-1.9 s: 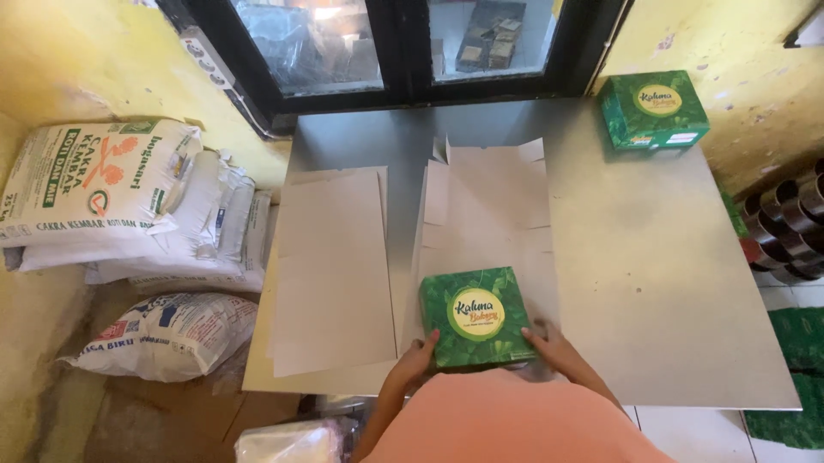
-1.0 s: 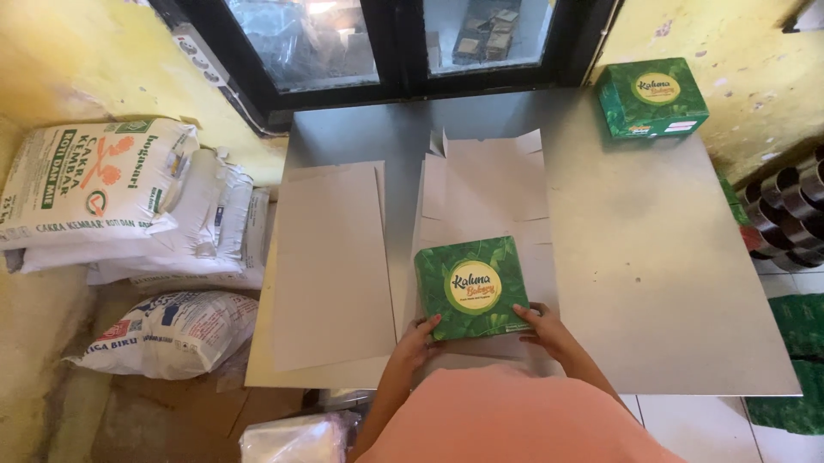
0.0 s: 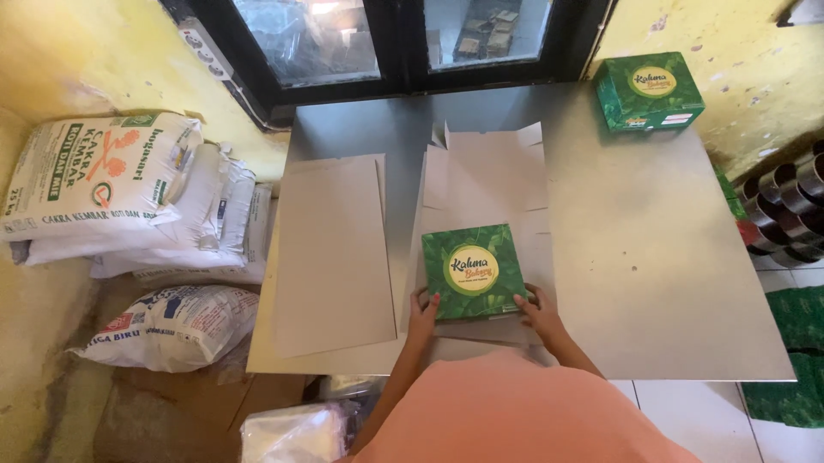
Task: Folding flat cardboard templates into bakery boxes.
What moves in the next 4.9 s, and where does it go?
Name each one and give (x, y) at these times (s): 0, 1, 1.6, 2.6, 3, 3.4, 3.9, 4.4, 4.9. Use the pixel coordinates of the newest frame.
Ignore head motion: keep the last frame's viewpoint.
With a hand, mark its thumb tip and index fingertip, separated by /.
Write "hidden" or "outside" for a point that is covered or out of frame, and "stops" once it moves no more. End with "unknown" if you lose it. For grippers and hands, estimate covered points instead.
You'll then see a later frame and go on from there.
green Kaluna Bakery box: (472, 273) (516, 244) (603, 185) (682, 16) (680, 18) (731, 18) stops
cardboard box template with green printed side: (487, 216) (487, 216) (487, 216) (487, 216) (487, 216) (487, 216) (487, 216) (548, 174) (556, 182)
left hand: (435, 295)/(427, 286) (467, 274)/(456, 270) (528, 237)/(512, 236) (619, 48)/(587, 63) (617, 47)/(582, 69) (596, 93)/(570, 87) (580, 242)/(555, 222) (562, 261)/(545, 244) (544, 251)/(540, 257)
right hand: (516, 294)/(526, 284) (559, 276)/(561, 267) (647, 236)/(637, 225) (713, 274)/(723, 255) (728, 283)/(737, 262) (739, 269)/(750, 251) (745, 275)/(755, 257) (698, 292)/(712, 274) (600, 292)/(603, 275)

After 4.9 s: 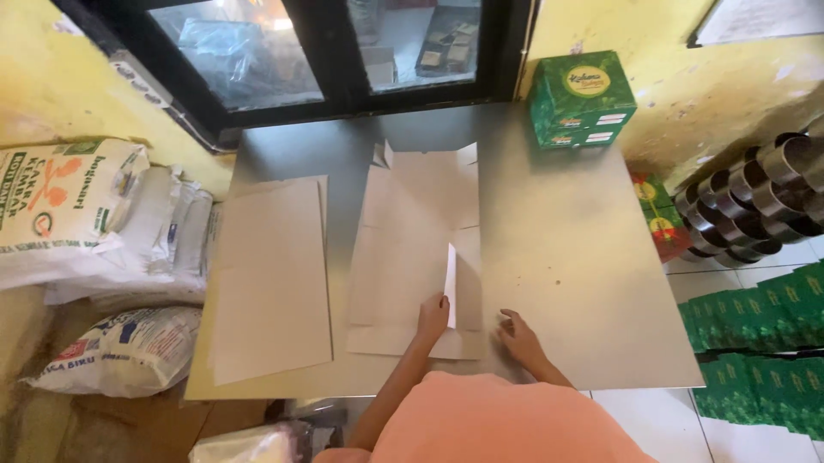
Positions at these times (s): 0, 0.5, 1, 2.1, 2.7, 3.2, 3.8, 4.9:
left hand: (445, 296)/(444, 301) (459, 300)/(454, 308) (433, 282)/(433, 279) (504, 377)/(495, 305) (459, 336)/(471, 321) (451, 327)/(443, 330) (444, 326)/(438, 329) (451, 317)/(448, 319)
right hand: (498, 330)/(502, 311) (494, 305)/(487, 302) (494, 310)/(491, 316) (495, 287)/(479, 292) (489, 288)/(474, 286) (458, 326)/(456, 337) (462, 312)/(460, 321) (459, 315)/(462, 323)

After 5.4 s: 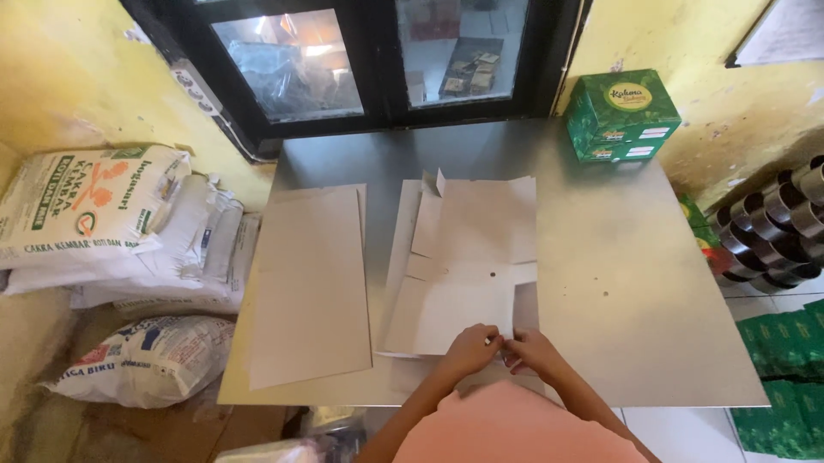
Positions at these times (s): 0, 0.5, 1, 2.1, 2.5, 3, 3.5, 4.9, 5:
cardboard box template with green printed side: (469, 266) (472, 267) (476, 273) (472, 272) (474, 273) (483, 277) (478, 272) (491, 254) (487, 258)
left hand: (499, 338)/(494, 341) (515, 334)/(509, 337) (520, 341)/(512, 344) (504, 335)/(503, 341) (517, 337)/(525, 339) (523, 353)/(533, 349) (479, 339)/(471, 326) (460, 346)/(455, 331) (435, 329)/(440, 329)
right hand: (505, 338)/(506, 348) (518, 334)/(516, 342) (519, 335)/(527, 346) (508, 329)/(511, 345) (517, 328)/(526, 341) (528, 347)/(540, 339) (554, 346)/(548, 338) (497, 334)/(498, 335) (497, 346)/(495, 349)

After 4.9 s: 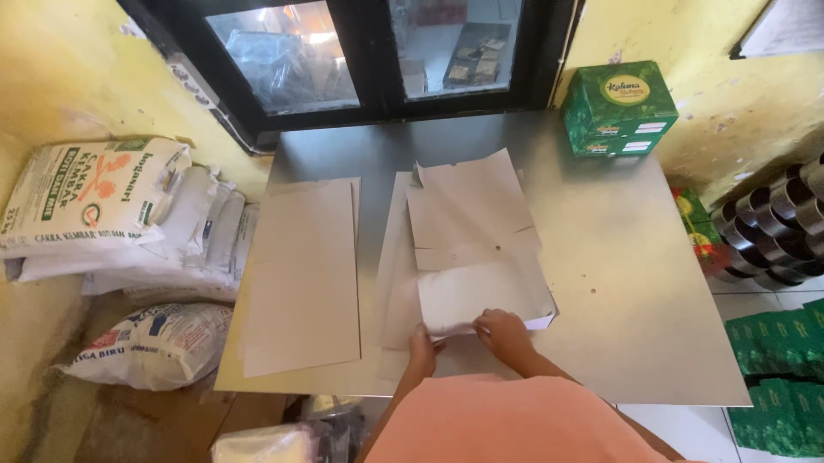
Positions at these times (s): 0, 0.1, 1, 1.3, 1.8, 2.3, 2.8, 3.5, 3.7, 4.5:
left hand: (445, 338)/(441, 323) (422, 321)/(427, 321) (435, 323)/(428, 315) (450, 321)/(444, 311) (468, 324)/(462, 327) (472, 331)/(464, 329) (476, 331)/(454, 325) (469, 327)/(455, 324) (463, 321)/(454, 325) (470, 328)/(465, 327)
right hand: (477, 328)/(478, 329) (477, 340)/(475, 342) (467, 356)/(463, 357) (478, 332)/(476, 327) (479, 337)/(477, 336) (486, 342)/(476, 334) (482, 344)/(477, 345) (482, 344)/(482, 344) (481, 346)/(478, 345) (481, 343)/(474, 332)

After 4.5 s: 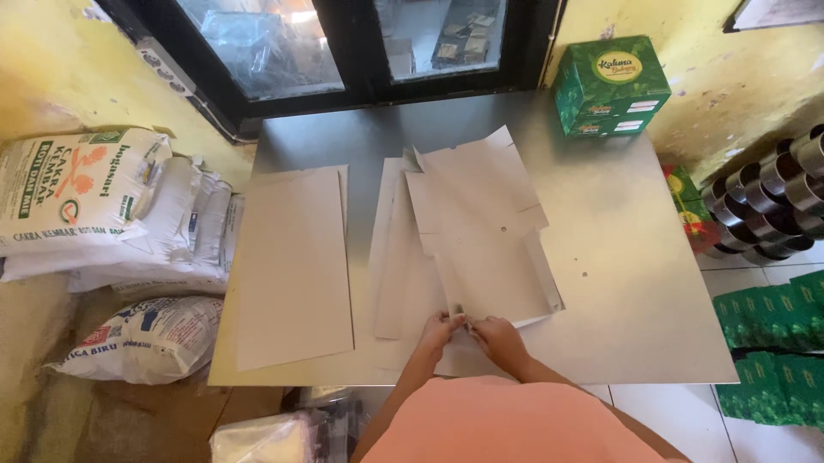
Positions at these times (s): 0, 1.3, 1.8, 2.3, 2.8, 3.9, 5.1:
cardboard box template with green printed side: (480, 233) (480, 247) (478, 250) (490, 256) (475, 257) (432, 257) (437, 266)
left hand: (463, 315)/(458, 314) (460, 334)/(461, 335) (462, 343)/(454, 345) (445, 338)/(438, 326) (452, 339)/(445, 314) (478, 252)/(459, 234) (456, 260)/(459, 249)
right hand: (474, 330)/(467, 320) (463, 341)/(465, 345) (482, 309)/(479, 306) (533, 298)/(552, 292) (522, 315)/(521, 293) (488, 343)/(473, 298) (509, 298)/(507, 287)

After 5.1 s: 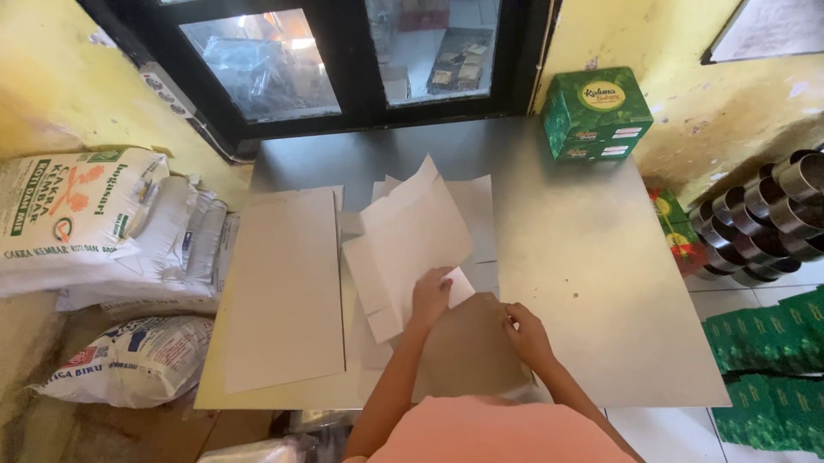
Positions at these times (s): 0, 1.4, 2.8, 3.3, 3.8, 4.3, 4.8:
cardboard box template with green printed side: (431, 286) (444, 348) (444, 357) (438, 343) (444, 334) (418, 326) (412, 318)
left hand: (450, 280)/(453, 269) (483, 329)/(485, 312) (391, 385)/(398, 374) (484, 328)/(489, 324) (485, 345)/(487, 337) (479, 330)/(461, 291) (457, 316)/(451, 300)
right hand: (502, 319)/(500, 307) (499, 315)/(493, 310) (500, 317)/(492, 315) (492, 325)/(482, 317) (497, 311)/(490, 304) (477, 328)/(474, 312) (493, 317)/(491, 309)

